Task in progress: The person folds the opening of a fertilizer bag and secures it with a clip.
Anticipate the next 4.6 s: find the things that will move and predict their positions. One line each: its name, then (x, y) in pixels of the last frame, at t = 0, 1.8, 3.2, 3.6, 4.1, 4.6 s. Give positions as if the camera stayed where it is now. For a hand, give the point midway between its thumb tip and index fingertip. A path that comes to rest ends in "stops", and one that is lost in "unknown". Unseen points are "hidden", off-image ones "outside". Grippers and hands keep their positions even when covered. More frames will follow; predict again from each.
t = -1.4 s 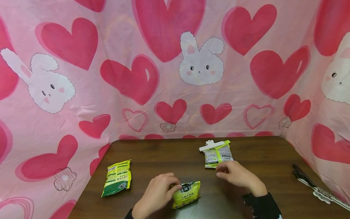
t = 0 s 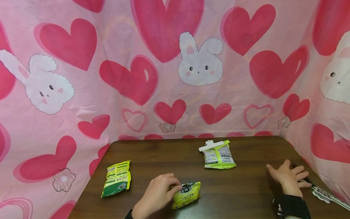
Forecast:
black bag clip: (305, 178) (263, 167) (254, 166) (241, 167) (216, 174) (206, 176)
right hand: (279, 167) (259, 171) (254, 168) (241, 168) (215, 173) (206, 176)

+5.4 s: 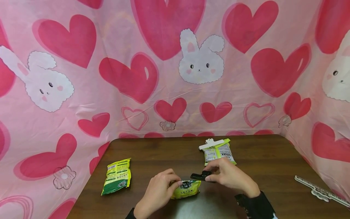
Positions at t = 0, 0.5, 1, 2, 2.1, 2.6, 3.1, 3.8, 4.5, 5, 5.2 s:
black bag clip: (203, 176) (201, 178) (198, 179) (195, 178) (195, 178) (193, 178) stops
right hand: (203, 179) (200, 181) (198, 182) (194, 182) (193, 182) (190, 182) stops

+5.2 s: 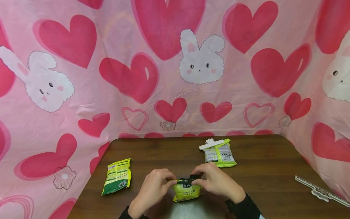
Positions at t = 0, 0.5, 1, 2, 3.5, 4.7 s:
yellow-green fertilizer bag: (187, 190) (187, 190) (187, 190) (187, 191) (188, 194) (187, 200)
black bag clip: (191, 179) (190, 179) (190, 179) (192, 181) (191, 202) (180, 212)
left hand: (175, 185) (174, 185) (175, 185) (179, 188) (177, 199) (174, 198)
right hand: (189, 183) (188, 183) (187, 182) (190, 188) (198, 203) (190, 196)

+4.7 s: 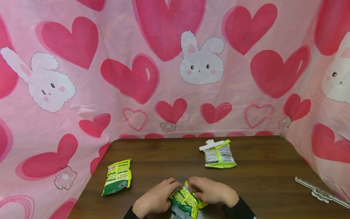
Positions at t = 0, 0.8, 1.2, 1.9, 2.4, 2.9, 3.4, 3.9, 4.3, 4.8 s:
yellow-green fertilizer bag: (187, 200) (189, 200) (190, 199) (190, 200) (189, 200) (189, 194) (189, 190) (189, 188) (189, 184) (189, 181)
black bag clip: (180, 213) (180, 204) (180, 200) (187, 182) (186, 183) (184, 179) (184, 179) (185, 177) (185, 173) (184, 171)
left hand: (174, 198) (183, 208) (184, 210) (184, 210) (181, 211) (182, 212) outside outside stops
right hand: (190, 197) (195, 197) (196, 200) (197, 205) (195, 207) (192, 202) (187, 217) (188, 217) (187, 212) (186, 209)

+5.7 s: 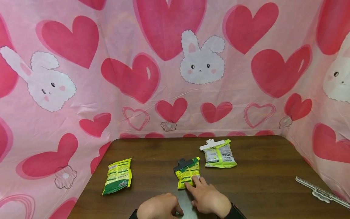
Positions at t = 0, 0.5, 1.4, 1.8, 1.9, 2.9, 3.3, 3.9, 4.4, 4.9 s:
yellow-green fertilizer bag: (188, 173) (189, 170) (189, 165) (189, 162) (189, 162) (189, 159) stops
black bag clip: (183, 164) (183, 161) (183, 157) (183, 155) (183, 154) (184, 151) stops
left hand: outside outside outside outside outside outside outside (177, 216) (176, 212) (167, 200)
right hand: (185, 197) (184, 196) (182, 191) (181, 186) (181, 185) (181, 181) (182, 182) (181, 189) (185, 195) (185, 195)

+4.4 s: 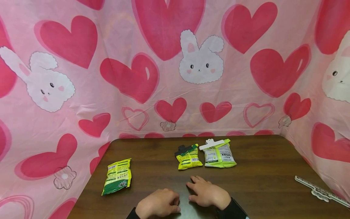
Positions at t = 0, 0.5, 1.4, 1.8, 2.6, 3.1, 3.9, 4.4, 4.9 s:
yellow-green fertilizer bag: (118, 176) (118, 176) (118, 176) (116, 176) (121, 179) (127, 183) (126, 182) (134, 183) (143, 185)
left hand: (175, 212) (166, 200) (134, 187) (132, 185) (139, 187) (147, 191) (140, 190) (149, 189) (155, 196)

